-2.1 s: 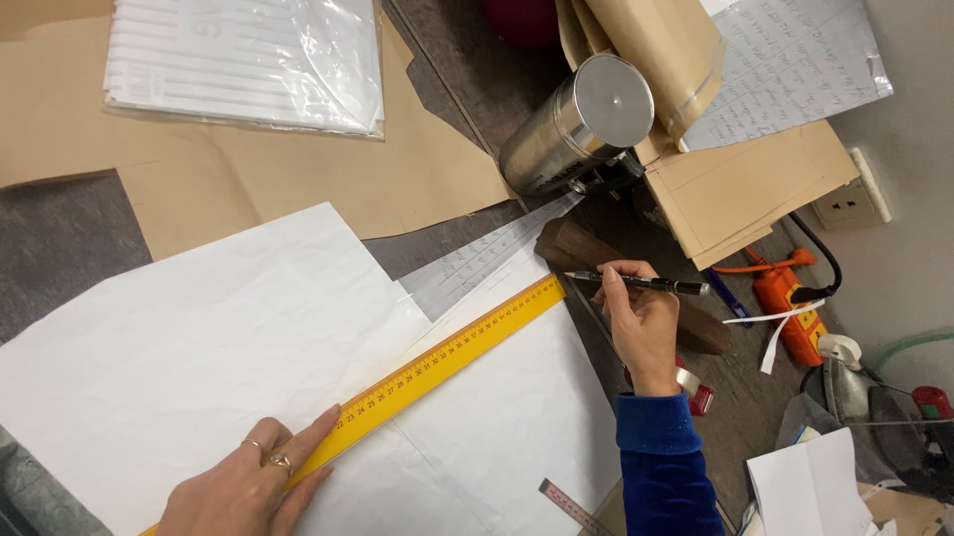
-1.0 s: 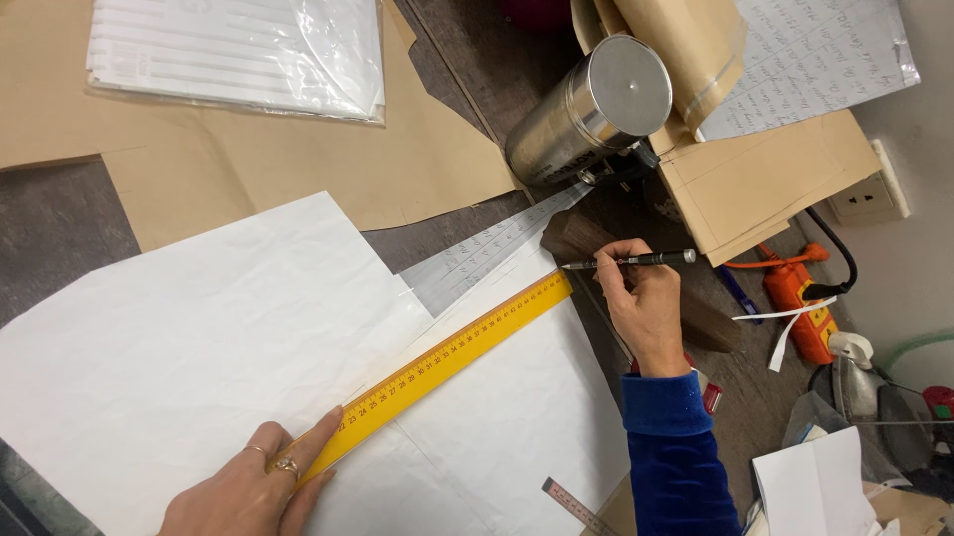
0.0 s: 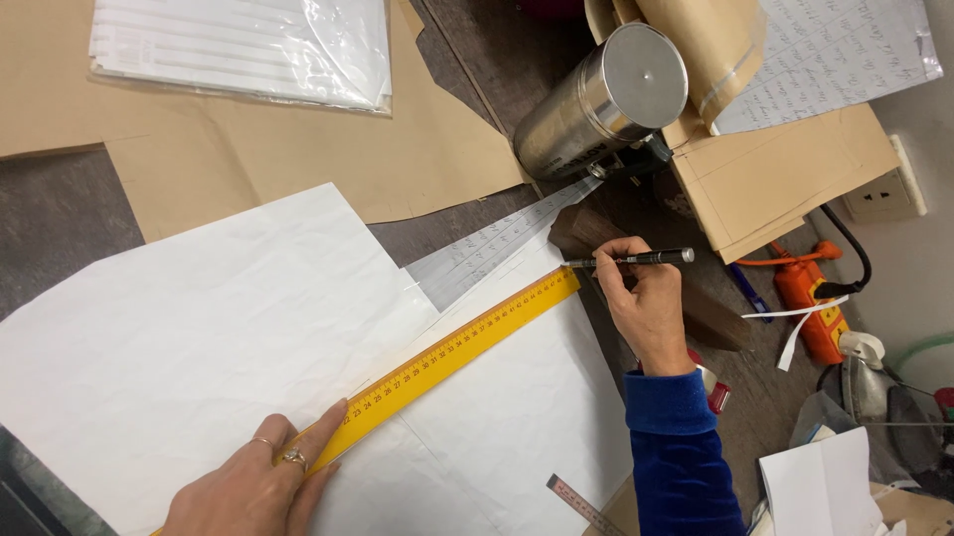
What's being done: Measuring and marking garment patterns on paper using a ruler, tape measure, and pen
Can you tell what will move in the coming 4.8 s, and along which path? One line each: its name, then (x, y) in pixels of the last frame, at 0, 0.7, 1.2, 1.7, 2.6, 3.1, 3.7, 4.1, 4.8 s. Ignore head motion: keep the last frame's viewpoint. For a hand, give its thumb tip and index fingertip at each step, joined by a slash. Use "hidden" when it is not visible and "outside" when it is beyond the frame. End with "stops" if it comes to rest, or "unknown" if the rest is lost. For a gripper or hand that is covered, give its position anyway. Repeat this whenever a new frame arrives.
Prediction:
yellow ruler: (370, 406) (368, 405) (367, 404) (359, 412) (106, 362) (173, 367) (294, 395) (315, 387) (353, 367)
black and silver pen: (630, 259) (627, 264) (589, 283) (514, 322) (431, 502) (561, 492) (564, 387) (579, 363) (611, 332)
left hand: (331, 470)/(335, 402) (331, 462)/(335, 397) (331, 462)/(336, 396) (337, 458)/(341, 395) (153, 480)/(17, 421) (151, 402)/(149, 424) (278, 409)/(311, 359) (295, 402)/(327, 353) (340, 375)/(370, 329)
right hand: (603, 257)/(596, 263) (598, 259)/(591, 266) (561, 281)/(553, 285) (481, 324)/(475, 328) (366, 504)/(389, 476) (556, 470)/(544, 419) (558, 380)/(556, 361) (570, 358)/(568, 341) (610, 331)/(608, 312)

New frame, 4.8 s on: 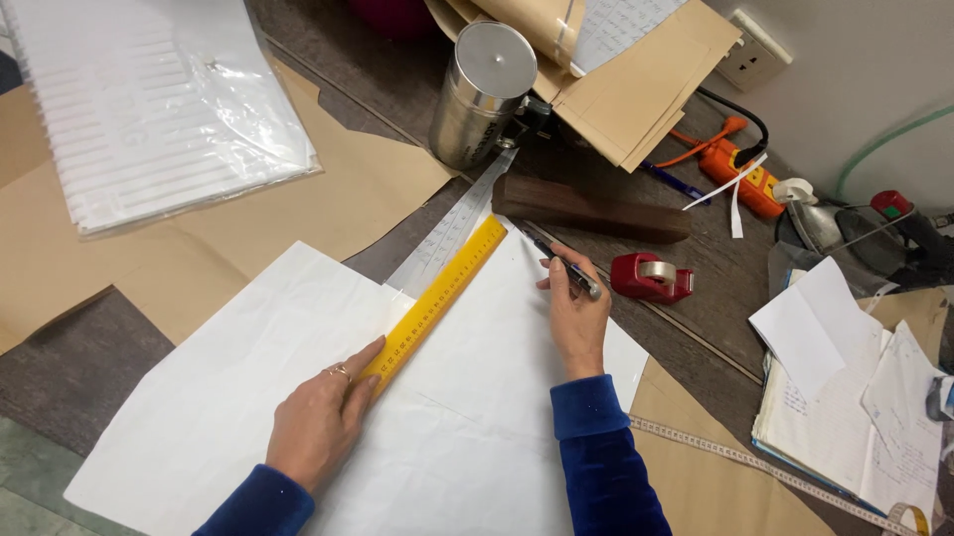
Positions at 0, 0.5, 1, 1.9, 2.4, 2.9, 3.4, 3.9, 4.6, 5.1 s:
yellow ruler: (377, 372) (376, 368) (377, 362) (383, 355) (385, 354) (384, 354) (388, 349) (388, 351) (389, 355) (292, 421)
black and silver pen: (560, 261) (617, 211) (630, 203) (550, 256) (550, 254) (555, 253) (549, 251) (541, 261) (488, 333) (490, 389)
left hand: (369, 381)/(379, 339) (369, 374)/(376, 334) (371, 368)/(379, 328) (378, 362)/(383, 324) (379, 364)/(386, 325) (381, 364)/(385, 326) (384, 358)/(389, 322) (387, 359)/(390, 323) (386, 361)/(388, 324) (294, 434)/(292, 388)
right hand: (558, 260)/(553, 247) (565, 227)/(598, 207) (610, 199)/(616, 188) (541, 253)/(537, 238) (543, 251)/(540, 236) (546, 251)/(541, 237) (540, 250)/(537, 234) (531, 255)/(529, 243) (476, 331)/(469, 317) (478, 390)/(468, 378)

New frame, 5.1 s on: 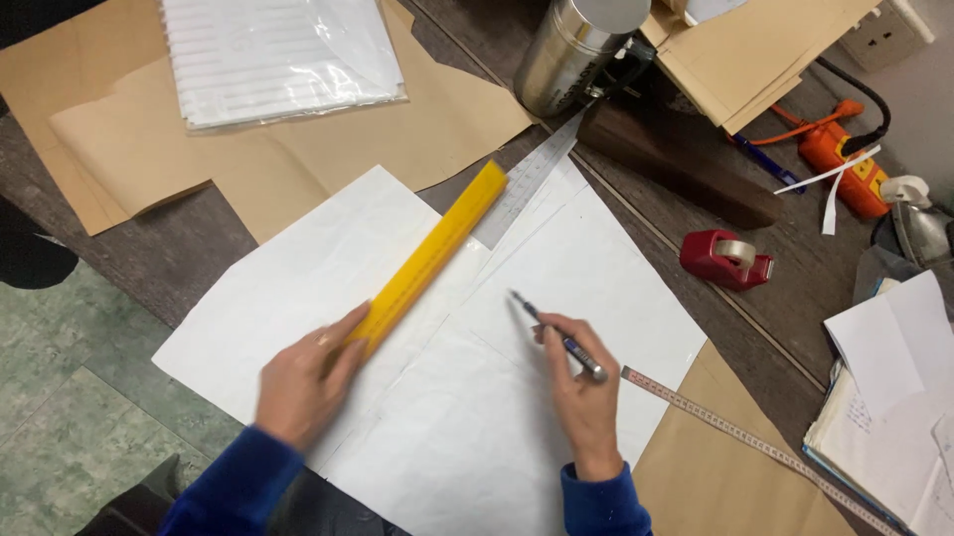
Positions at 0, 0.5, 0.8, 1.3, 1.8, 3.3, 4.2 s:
yellow ruler: (361, 337) (339, 403) (339, 401) (343, 400) (349, 394) (358, 381) (381, 361)
black and silver pen: (558, 335) (541, 314) (539, 314) (538, 313) (535, 311) (554, 292) (557, 281)
left hand: (361, 349)/(364, 307) (334, 413)/(346, 367) (336, 411)/(346, 367) (338, 409)/(350, 365) (345, 406)/(353, 361) (353, 392)/(362, 348) (378, 367)/(388, 328)
right hand: (546, 334)/(536, 322) (530, 313)/(523, 297) (528, 314)/(522, 298) (529, 312)/(522, 295) (525, 311)/(518, 295) (541, 290)/(537, 273) (543, 280)/(540, 262)

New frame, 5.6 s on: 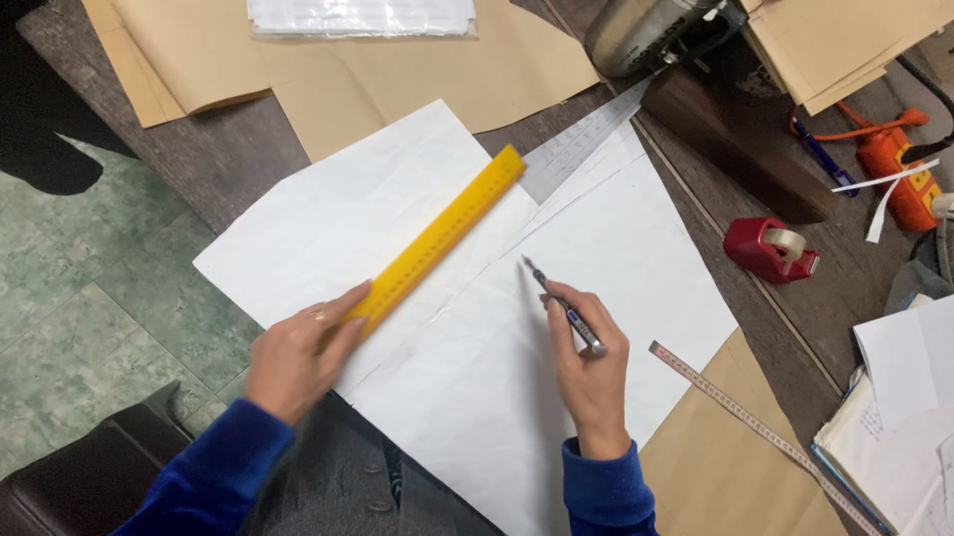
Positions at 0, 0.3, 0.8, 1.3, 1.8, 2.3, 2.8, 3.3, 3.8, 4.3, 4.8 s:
yellow ruler: (355, 322) (322, 369) (330, 372) (336, 369) (338, 369) (341, 367) (341, 366) (344, 367) (241, 374) (229, 362) (377, 325)
black and silver pen: (563, 305) (548, 306) (539, 302) (537, 300) (497, 333) (486, 345) (469, 356) (535, 289) (400, 460) (568, 388) (608, 313)
left hand: (359, 326)/(363, 287) (322, 374)/(333, 330) (323, 380)/(338, 338) (332, 377)/(347, 335) (336, 377)/(346, 334) (339, 376)/(349, 334) (340, 375)/(349, 332) (339, 376)/(349, 332) (242, 385)/(239, 342) (235, 374)/(234, 322) (381, 338)/(386, 291)
right hand: (549, 305)/(542, 288) (537, 306)/(529, 289) (526, 302)/(518, 284) (524, 300)/(518, 281) (481, 336)/(478, 313) (473, 343)/(467, 327) (453, 358)/(446, 342) (520, 289)/(506, 279) (379, 466)/(364, 448) (549, 405)/(544, 370) (601, 313)/(593, 292)

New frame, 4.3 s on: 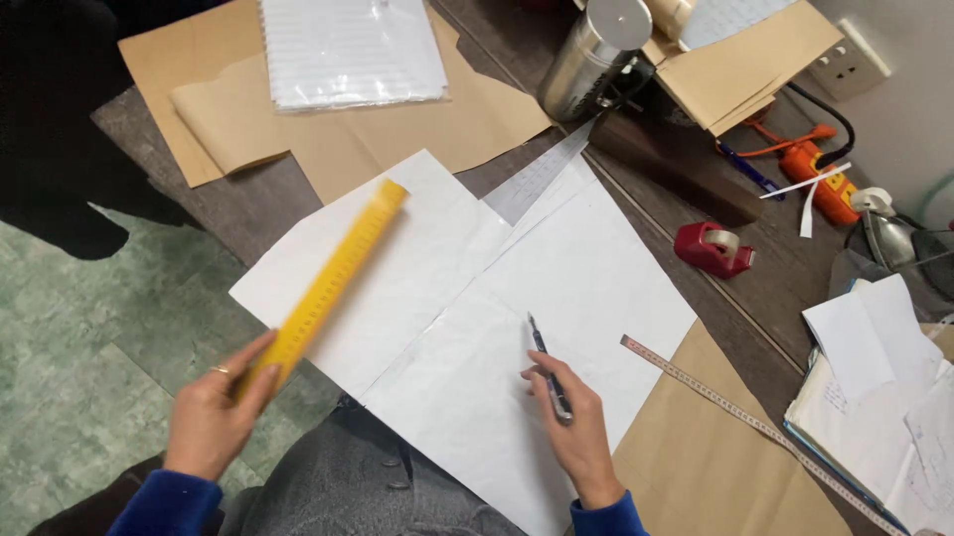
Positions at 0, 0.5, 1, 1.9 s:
yellow ruler: (268, 369) (388, 335) (400, 326) (398, 327)
black and silver pen: (547, 366) (571, 301) (557, 265) (528, 274)
left hand: (274, 378)/(271, 337) (391, 345)/(393, 308) (401, 333)/(405, 304) (405, 329)/(405, 299)
right hand: (532, 381)/(527, 355) (565, 301)/(559, 287) (549, 265)/(545, 252) (520, 278)/(517, 260)

